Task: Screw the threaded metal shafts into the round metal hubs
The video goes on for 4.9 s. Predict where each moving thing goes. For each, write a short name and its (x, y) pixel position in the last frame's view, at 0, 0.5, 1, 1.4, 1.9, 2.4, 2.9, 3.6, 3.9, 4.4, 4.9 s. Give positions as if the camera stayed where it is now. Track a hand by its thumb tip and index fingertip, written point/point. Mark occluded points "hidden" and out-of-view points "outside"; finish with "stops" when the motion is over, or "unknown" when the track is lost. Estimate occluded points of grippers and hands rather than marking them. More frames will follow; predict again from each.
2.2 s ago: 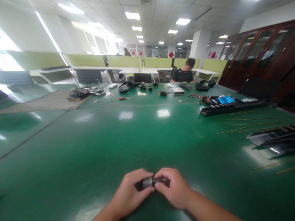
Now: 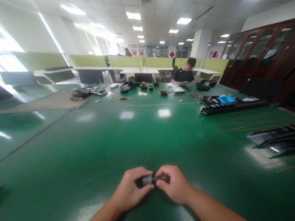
metal hub with threaded shaft: (150, 180) (149, 180) (150, 181) (149, 179) (149, 178) (149, 177) (149, 177) (148, 175) stops
left hand: (153, 185)/(154, 178) (153, 186)/(153, 178) (153, 186)/(153, 178) (152, 184)/(153, 176) (151, 183)/(152, 174) (152, 181)/(152, 174) (151, 180)/(151, 173) (149, 179)/(150, 171) stops
right hand: (159, 184)/(156, 183) (158, 184)/(157, 184) (157, 184)/(157, 184) (157, 182)/(158, 182) (157, 181)/(158, 182) (158, 180)/(158, 181) (158, 180)/(159, 181) (159, 178)/(159, 179) stops

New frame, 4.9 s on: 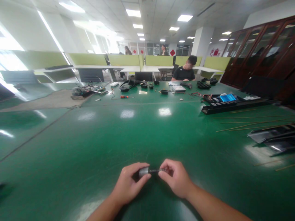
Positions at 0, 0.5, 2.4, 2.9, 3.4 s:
right hand: (160, 173)/(161, 175) (160, 171)/(162, 173) (162, 161)/(162, 178) (161, 163)/(162, 179) (152, 184)/(155, 183)

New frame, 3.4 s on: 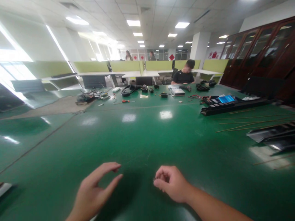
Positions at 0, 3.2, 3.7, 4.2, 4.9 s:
metal hub with threaded shaft: hidden hidden (149, 167) (149, 171) (155, 178)
right hand: (152, 183)/(155, 182) (152, 187)/(154, 189) (162, 176)/(155, 167) (162, 175)/(157, 159) (163, 183)/(157, 175)

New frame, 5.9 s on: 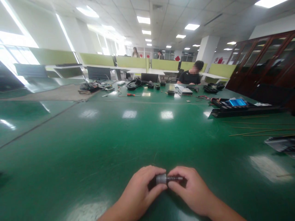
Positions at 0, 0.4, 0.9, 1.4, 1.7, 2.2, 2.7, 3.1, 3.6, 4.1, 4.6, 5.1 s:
right hand: (169, 183)/(167, 183) (171, 183)/(170, 186) (170, 183)/(169, 186) (170, 183)/(170, 185) (171, 183)/(170, 185) (171, 182)/(171, 184) (171, 182)/(171, 183) (172, 181)/(171, 183) (171, 180)/(171, 183) (171, 180)/(171, 183) (172, 178)/(172, 182) (173, 176)/(173, 182)

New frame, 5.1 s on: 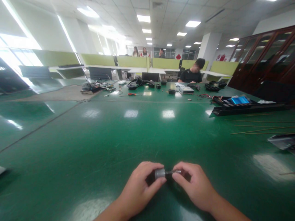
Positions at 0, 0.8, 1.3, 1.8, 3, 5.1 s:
metal hub with threaded shaft: (164, 173) (161, 172) (161, 171) (161, 170) (152, 155) hidden
left hand: (163, 178)/(164, 169) (160, 176)/(161, 168) (160, 174)/(161, 168) (160, 173)/(161, 168) (151, 159)/(143, 165) (153, 192)/(154, 172)
right hand: (173, 174)/(173, 179) (173, 176)/(173, 180) (174, 174)/(174, 179) (175, 172)/(175, 178) (178, 163)/(178, 168) (170, 186)/(172, 191)

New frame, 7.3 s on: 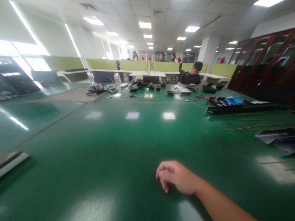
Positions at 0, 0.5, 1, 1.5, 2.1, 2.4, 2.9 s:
right hand: (157, 174)/(159, 179) (157, 175)/(159, 180) (168, 150)/(165, 162) (165, 169)/(161, 155) (162, 170)/(158, 159) (162, 171)/(158, 159) (164, 172)/(159, 163)

